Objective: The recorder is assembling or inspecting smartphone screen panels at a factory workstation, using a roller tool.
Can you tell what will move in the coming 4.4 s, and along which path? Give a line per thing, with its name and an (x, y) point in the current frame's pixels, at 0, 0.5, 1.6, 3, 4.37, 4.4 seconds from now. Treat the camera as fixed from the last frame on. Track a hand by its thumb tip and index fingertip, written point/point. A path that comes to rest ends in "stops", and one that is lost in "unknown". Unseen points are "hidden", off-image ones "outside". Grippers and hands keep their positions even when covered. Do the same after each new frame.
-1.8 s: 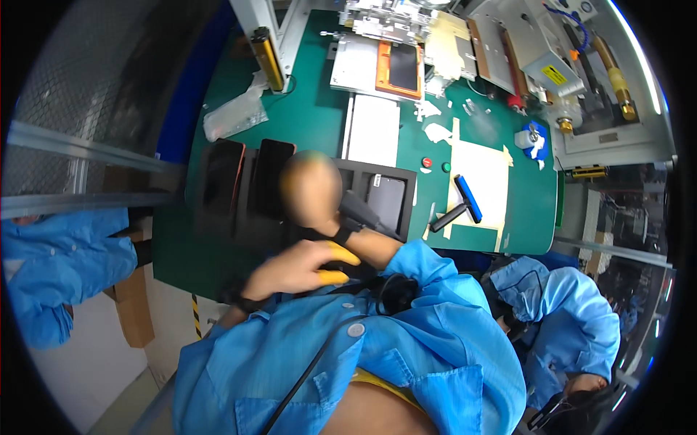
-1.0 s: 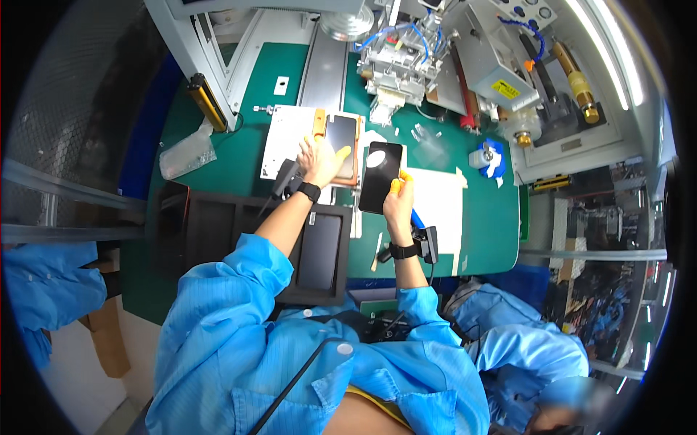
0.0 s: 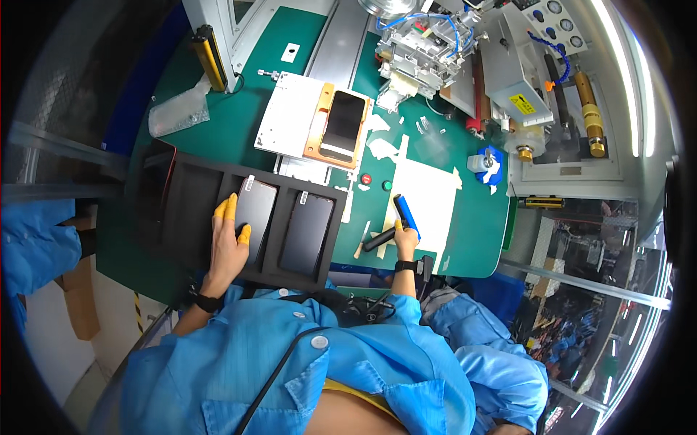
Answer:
blue roller with black handle: (401, 222) (377, 105) (414, 189) (400, 222) (404, 227) (404, 227)
black smartphone panel: (155, 181) (155, 181) (155, 181) (155, 181) (317, 174) (342, 175)
left hand: (244, 230)/(234, 197) (225, 228)/(213, 216) (219, 232)/(207, 219) (223, 226)/(212, 213) (272, 132)/(270, 124) (295, 126)/(290, 118)
right hand: (397, 221)/(400, 234) (373, 94)/(371, 108) (411, 185)/(411, 194) (394, 214)/(393, 220) (327, 187)/(334, 171) (352, 187)/(360, 173)

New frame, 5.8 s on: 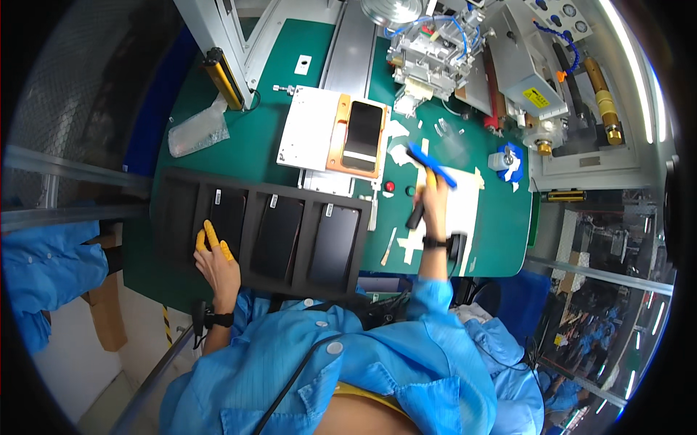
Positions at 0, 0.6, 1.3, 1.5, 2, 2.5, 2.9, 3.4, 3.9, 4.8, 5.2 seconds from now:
blue roller with black handle: (429, 174) (384, 118) (421, 211) (454, 202) (457, 206) (443, 217) (425, 224) (426, 232) stops
black smartphone panel: (363, 136) (363, 136) (363, 136) (363, 136) (363, 136) (363, 136) (363, 136) (363, 136) (363, 136) (359, 131) (203, 180)
left hand: (224, 253)/(208, 230) (224, 252)/(211, 231) (215, 243)/(205, 224) (212, 243)/(203, 225) (207, 241)/(197, 225) (214, 242)/(204, 223) (216, 242)/(205, 223) (227, 225)/(219, 206) (254, 199)/(255, 188) (347, 138)/(336, 129) (186, 202)/(180, 190)
right hand: (426, 172)/(423, 172) (380, 112)/(381, 126) (416, 204)/(420, 213) (450, 199)/(448, 205) (453, 200)/(452, 208) (440, 214)/(441, 221) (422, 220)/(424, 225) (411, 222)/(427, 225) (357, 220)/(355, 222) (369, 242)/(370, 235) (369, 234)/(367, 228)

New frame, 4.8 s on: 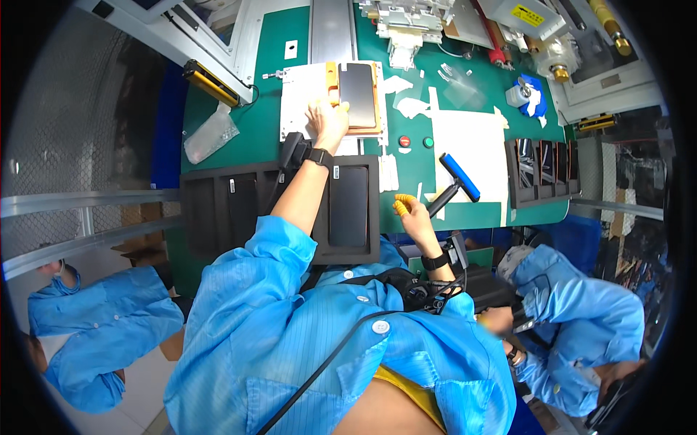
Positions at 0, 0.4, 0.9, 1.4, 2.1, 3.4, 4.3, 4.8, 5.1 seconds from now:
black smartphone panel: (357, 96) (218, 176) (210, 198) hidden hidden hidden hidden hidden hidden
black foam tray with four slots: (542, 171) (542, 171) (542, 171) (548, 172) (494, 194) (306, 209) (287, 210) stops
black smartphone panel with red edge: hidden hidden hidden hidden hidden (381, 203) (342, 207) (365, 104) (347, 98)
black smartphone panel with red edge: hidden hidden hidden hidden (508, 186) (333, 203) hidden hidden hidden
black smartphone panel with red edge: hidden hidden hidden (552, 163) (495, 184) (273, 205) (253, 201) stops
left hand: (347, 105)/(335, 100) (207, 199)/(200, 190) (214, 224)/(195, 213) (434, 244)/(440, 233) (431, 222)/(424, 198) (225, 226)/(219, 215) (339, 111)/(337, 103) (296, 133)/(294, 123) (304, 144)/(300, 134)
right hand: (396, 205)/(397, 198) (396, 197)/(394, 191) (411, 190)/(411, 186) (504, 190)/(513, 188) (510, 165)/(507, 165) (407, 196)/(416, 195) (344, 215)/(355, 206) (377, 104)/(385, 103) (351, 101)/(365, 92)

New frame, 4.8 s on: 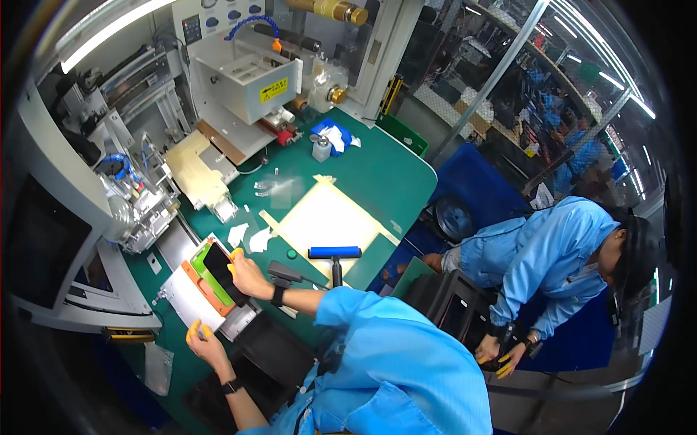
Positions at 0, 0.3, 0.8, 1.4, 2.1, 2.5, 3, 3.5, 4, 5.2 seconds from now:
blue roller with black handle: (334, 257) (334, 257) (332, 257) (208, 242) (260, 293) (317, 249) (336, 260) stops
black smartphone panel with red edge: (225, 272) (212, 277) (212, 273) (218, 274) (218, 274) (218, 274) (218, 274) (218, 274) (218, 274) (216, 349)
black smartphone panel with red edge: hidden hidden hidden (252, 374) (252, 374) (252, 374) (252, 374) (252, 374) (258, 374) (215, 276)
left hand: (204, 329)/(197, 323) (216, 333)/(208, 329) (228, 271)/(205, 285) (268, 354)/(251, 350) (267, 368)/(254, 366) (267, 362)/(252, 359) (262, 363)/(250, 360) (232, 383)/(223, 380) (232, 371)/(223, 368) (221, 357)/(206, 347)
right hand: (232, 265)/(236, 259) (216, 277)/(219, 262) (341, 259)/(354, 262) (204, 238)/(216, 248) (261, 294)/(273, 293) (314, 248)/(323, 250) (330, 259)/(338, 267) (273, 355)/(269, 355) (266, 369)/(265, 359) (254, 262)/(261, 256)

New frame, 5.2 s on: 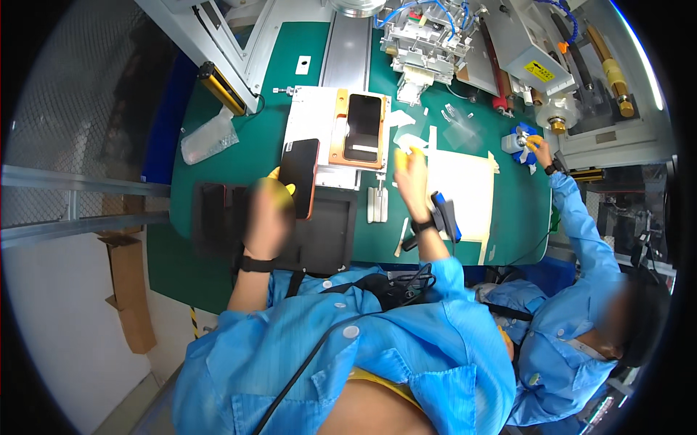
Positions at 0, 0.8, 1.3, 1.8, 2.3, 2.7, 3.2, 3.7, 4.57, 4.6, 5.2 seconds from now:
blue roller with black handle: (443, 220) (392, 101) (384, 103) (445, 197) (453, 214) (464, 199) (434, 222) (439, 217) stops
black smartphone panel with red edge: (298, 177) (289, 203) (284, 204) (298, 200) (328, 203) (338, 234) (323, 223) (331, 234) stops
black smartphone panel with red edge: (241, 214) (241, 214) (241, 214) (241, 214) (241, 214) (241, 214) (241, 214) (241, 214) (336, 209) (348, 207) (400, 167)
left hand: (290, 186)/(286, 165) (290, 221)/(274, 190) (286, 220)/(271, 190) (281, 196)/(284, 184) (295, 197)/(311, 183) (325, 231)/(327, 215) (327, 240)/(303, 216) (279, 241)/(283, 234) (285, 169)/(286, 165) (293, 162)/(293, 159) (361, 129)/(339, 123)
right hand: (398, 153)/(405, 155) (386, 90)/(385, 105) (380, 93)/(380, 110) (444, 194)/(442, 198) (452, 209)/(447, 215) (465, 191)/(458, 201) (426, 220)/(431, 224) (306, 199)/(302, 198) (353, 213)/(357, 203) (369, 212)/(373, 201) (417, 173)/(420, 163)

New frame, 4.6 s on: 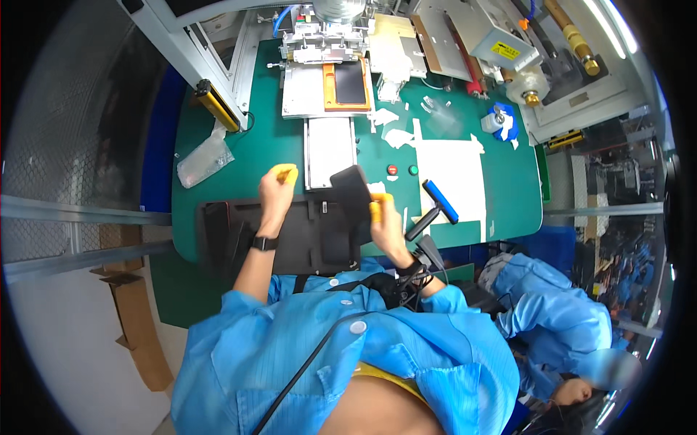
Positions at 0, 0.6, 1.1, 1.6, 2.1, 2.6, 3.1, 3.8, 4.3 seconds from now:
blue roller with black handle: (437, 207) (437, 207) (437, 207) (442, 193) (374, 144) (375, 149) (438, 181) (460, 179) (435, 208)
black smartphone panel with red edge: (350, 84) (352, 128) (311, 156) (308, 194) (295, 209) (300, 207) (331, 193) (369, 182) (325, 226)
black smartphone panel with red edge: (354, 202) (395, 159) (355, 128) stops
left hand: (293, 170)/(292, 168) (352, 132)/(330, 129) (310, 166)/(294, 157) (306, 201)/(296, 182) (298, 221)/(288, 202) (294, 216)/(289, 197) (301, 187)/(311, 179) (327, 173)/(346, 165) (305, 212)/(301, 201)
right hand: (373, 207)/(374, 196) (410, 164)/(412, 155) (375, 142)/(379, 132) (440, 188)/(438, 192) (373, 146)/(381, 150) (374, 150)/(383, 157) (434, 175)/(441, 185) (458, 174)/(453, 187) (433, 203)/(437, 211)

